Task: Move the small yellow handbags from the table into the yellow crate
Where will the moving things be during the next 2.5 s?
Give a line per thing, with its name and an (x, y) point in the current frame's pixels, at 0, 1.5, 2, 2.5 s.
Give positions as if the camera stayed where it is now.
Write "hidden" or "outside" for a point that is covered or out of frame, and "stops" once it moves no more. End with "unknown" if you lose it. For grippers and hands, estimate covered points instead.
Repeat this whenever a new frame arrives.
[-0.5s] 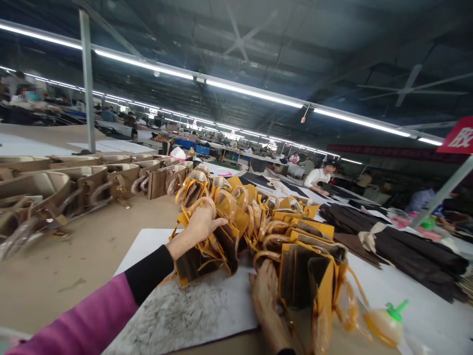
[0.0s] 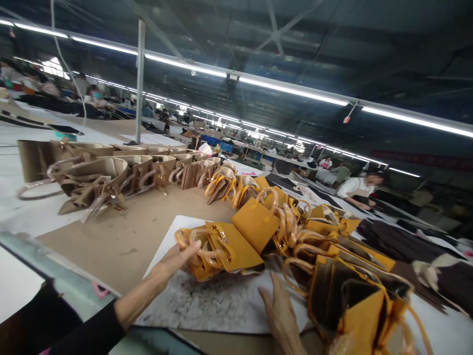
bunch of yellow handbags: (225, 245) hidden (251, 244) hidden

